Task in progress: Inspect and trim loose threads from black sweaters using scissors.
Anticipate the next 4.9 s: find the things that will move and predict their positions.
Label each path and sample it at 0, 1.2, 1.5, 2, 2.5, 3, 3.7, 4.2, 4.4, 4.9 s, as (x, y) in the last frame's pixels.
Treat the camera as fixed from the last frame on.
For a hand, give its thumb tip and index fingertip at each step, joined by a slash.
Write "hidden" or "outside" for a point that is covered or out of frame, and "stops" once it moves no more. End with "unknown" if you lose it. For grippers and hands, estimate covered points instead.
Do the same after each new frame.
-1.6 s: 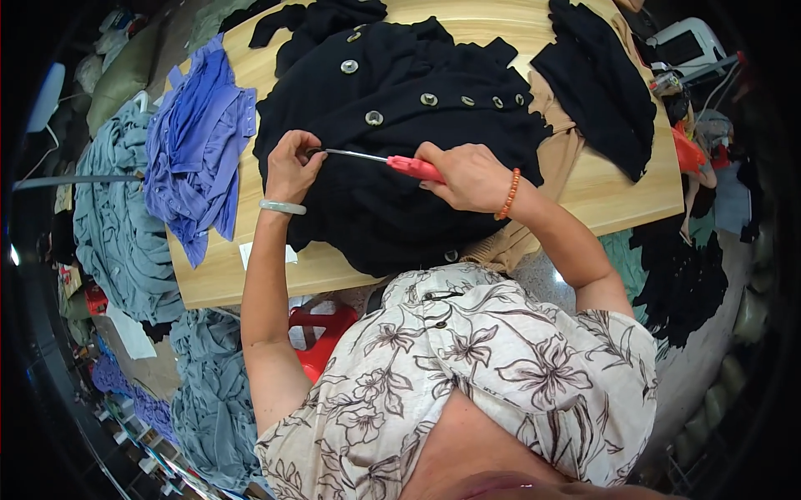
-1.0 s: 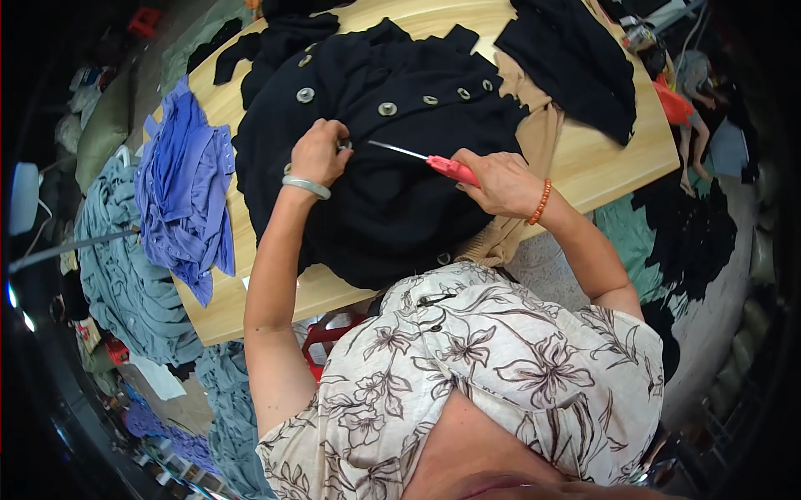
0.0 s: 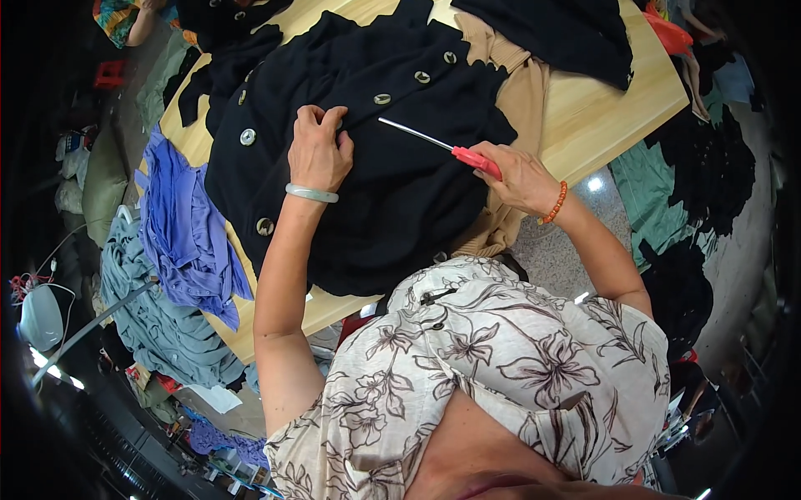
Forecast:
red air blow gun with metal nozzle: (471, 157) (465, 157) (467, 155) (458, 155) (471, 148) (484, 139) (507, 124) (530, 122) (518, 167) (479, 160)
black buttoned sweater: (376, 181) (374, 181) (374, 176) (375, 182) (392, 173) (398, 167) (403, 166) (381, 180) stops
left hand: (342, 132)/(341, 108) (342, 120)/(326, 117) (307, 119)/(306, 121) (350, 136)/(338, 123) (380, 113)/(380, 96) (403, 94)/(398, 77) (431, 73)/(431, 62) (391, 105)/(392, 87) (289, 279)/(288, 276) (364, 285)/(348, 280)
right hand: (483, 173)/(473, 153) (474, 168)/(468, 151) (476, 167)/(468, 150) (467, 170)/(463, 150) (477, 166)/(478, 150) (490, 156)/(492, 143) (513, 143)/(518, 133) (521, 134)/(530, 139) (502, 178)/(511, 177) (471, 189)/(466, 160)

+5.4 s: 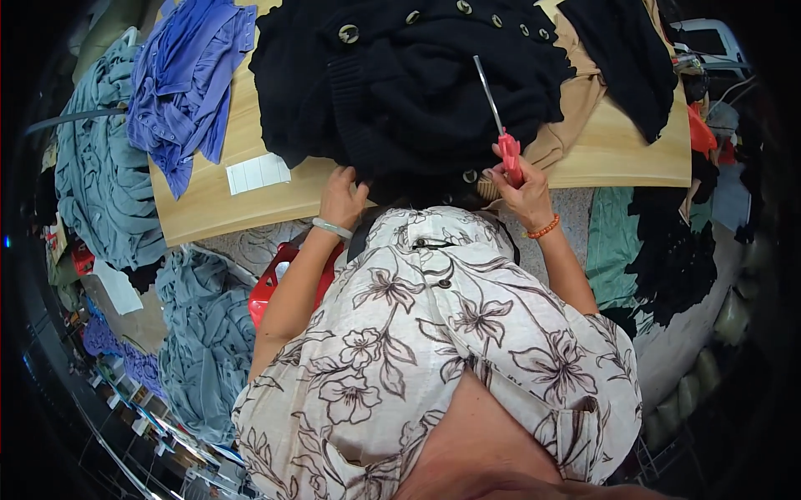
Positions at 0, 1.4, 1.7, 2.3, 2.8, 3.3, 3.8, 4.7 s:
red air blow gun with metal nozzle: (509, 155) (616, 62) (612, 55) (602, 37) (593, 22) (712, 76) hidden (660, 29)
black buttoned sweater: (438, 100) (479, 57) (480, 59) (485, 16) (509, 41) outside outside (458, 71)
left hand: (366, 181)/(358, 172) (411, 59)/(411, 27) (467, 134)/(465, 86) outside (484, 26)/(536, 19) unknown
right hand: (489, 172)/(498, 166) (599, 59)/(610, 42) (585, 61)/(587, 33) outside (536, 36)/(555, 23) (700, 86)/(707, 72) (752, 160)/(757, 147) (633, 58)/(632, 39)

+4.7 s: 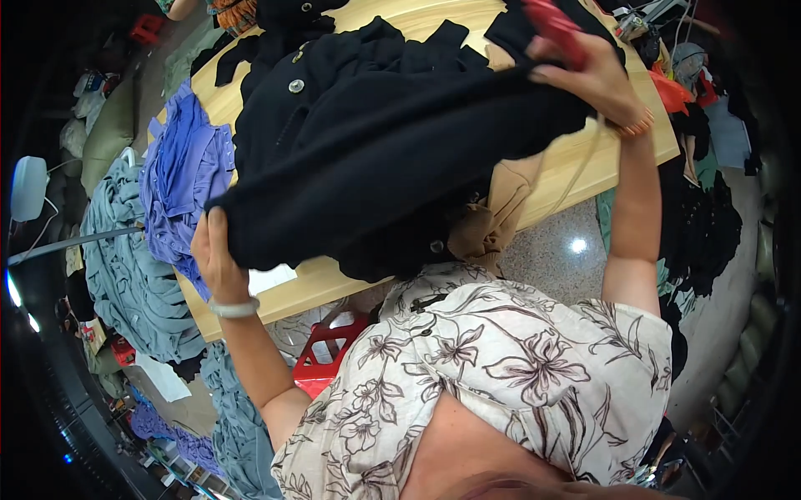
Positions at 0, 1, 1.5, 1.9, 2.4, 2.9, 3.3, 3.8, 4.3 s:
red air blow gun with metal nozzle: (553, 25) (526, 132) (414, 161) (391, 208) (482, 156) (494, 150) (488, 134) (489, 153) (488, 210)
black buttoned sweater: (388, 162) (369, 151) (369, 151) (369, 151) (388, 158) (379, 153) (381, 142) (389, 125) (410, 147)
left hand: (215, 212)/(233, 198) (462, 135)/(461, 101) (445, 138)/(443, 108) (297, 193)/(282, 167) (332, 215)/(337, 205) (335, 154)/(337, 106) (325, 209)/(303, 156) (324, 182)/(313, 111) (364, 253)/(354, 228)
right hand: (539, 73)/(533, 53) (532, 147)/(537, 132) (441, 176)/(432, 147) (415, 223)/(406, 197) (481, 170)/(474, 151) (491, 162)/(481, 144) (486, 147)/(473, 130) (488, 165)/(480, 146) (498, 218)/(487, 203)

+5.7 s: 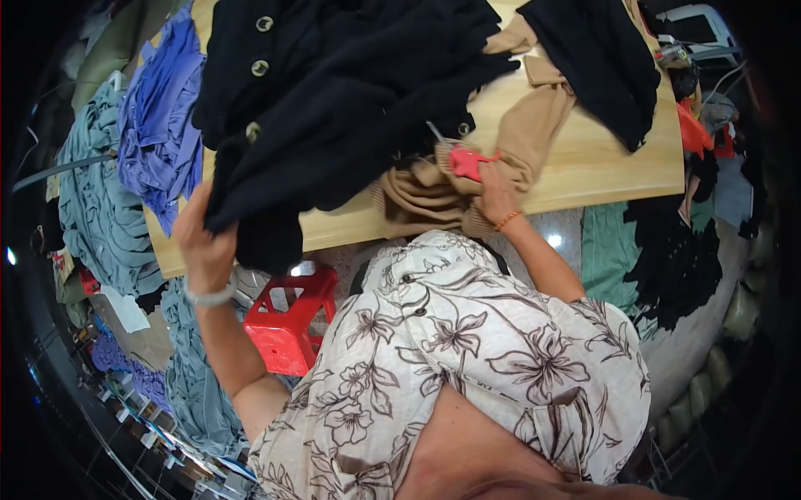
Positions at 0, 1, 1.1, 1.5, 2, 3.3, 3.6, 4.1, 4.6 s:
red air blow gun with metal nozzle: (467, 162) (523, 82) (515, 77) (527, 82) hidden (437, 117) (435, 94) outside outside
black buttoned sweater: (357, 106) (435, 126) (474, 131) (463, 114) (562, 115) (350, 79) (328, 68) (304, 32) (336, 34)
tan ribbed sweater: (482, 169) (543, 110) stops
left hand: (228, 207)/(216, 177) (438, 222)/(490, 143) (420, 191)/(500, 127) (411, 153)/(480, 95) unknown
right hand: (477, 194)/(479, 165) (503, 165)/(478, 91) (495, 134)/(498, 101) (504, 142)/(498, 109) (501, 47)/(468, 44) (440, 144)/(447, 128) (427, 124)/(435, 110) (323, 2)/outside outside

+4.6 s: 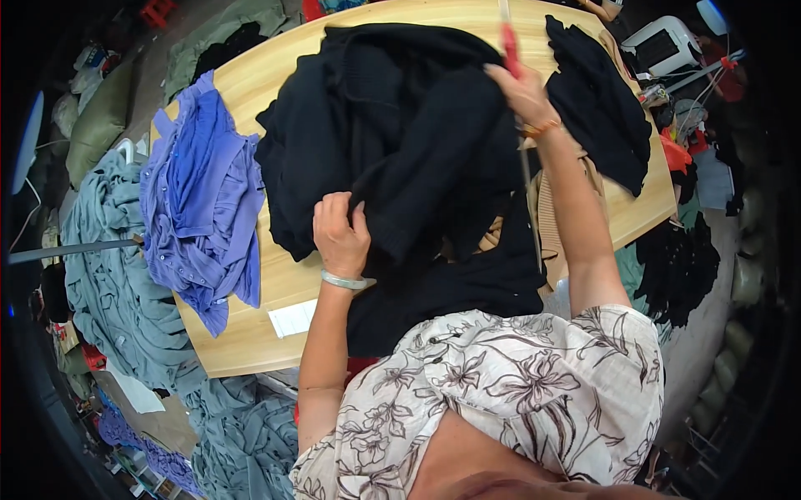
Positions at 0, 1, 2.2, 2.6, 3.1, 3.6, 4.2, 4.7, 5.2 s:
red air blow gun with metal nozzle: (511, 50) (544, 188) (505, 111) (494, 270) (517, 144) (480, 192) (436, 213) (527, 229) (574, 214)
black buttoned sweater: (419, 137) (444, 172) (440, 168) (436, 162) (460, 225) (488, 320) (502, 340) (424, 262) (383, 178)
left hand: (357, 204)/(350, 196) (393, 214)/(390, 203) (368, 239)/(363, 224) (377, 238)/(374, 225) (509, 353)/(530, 343) (447, 440)/(466, 425) (428, 466)/(434, 441) (374, 370)/(375, 356) (329, 273)/(320, 265)
right hand: (486, 63)/(492, 78) (543, 192)/(546, 179) (513, 131)/(515, 130) (513, 287)/(509, 270) (497, 175)/(521, 143) (489, 203)/(475, 177) (439, 236)/(434, 204) (524, 251)/(516, 225) (564, 222)/(564, 209)

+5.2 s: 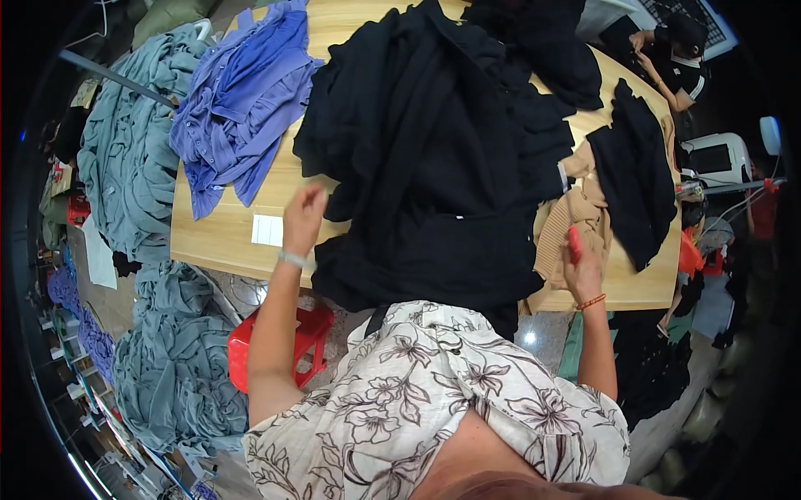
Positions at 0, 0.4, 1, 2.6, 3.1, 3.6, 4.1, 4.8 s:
red air blow gun with metal nozzle: (574, 242) (568, 181) (415, 48) (470, 279) (489, 276) (499, 280) (509, 287) (523, 292)
black buttoned sweater: (425, 262) (425, 262) (431, 249) (429, 209) (429, 203) (430, 205) (435, 203) (430, 209)
left hand: (326, 196)/(321, 188) (327, 127)/(319, 126) (449, 231)/(461, 219) (392, 255)/(391, 251) (417, 220)/(415, 215) (449, 219)/(449, 205) (475, 219)/(480, 207) (449, 256)/(452, 255)
right hand: (563, 245)/(567, 235) (550, 183)/(559, 200) (398, 95)/(427, 60) (479, 297)/(484, 279) (491, 293)/(500, 278) (503, 293)/(507, 282) (512, 301)/(516, 286) (525, 304)/(528, 290)

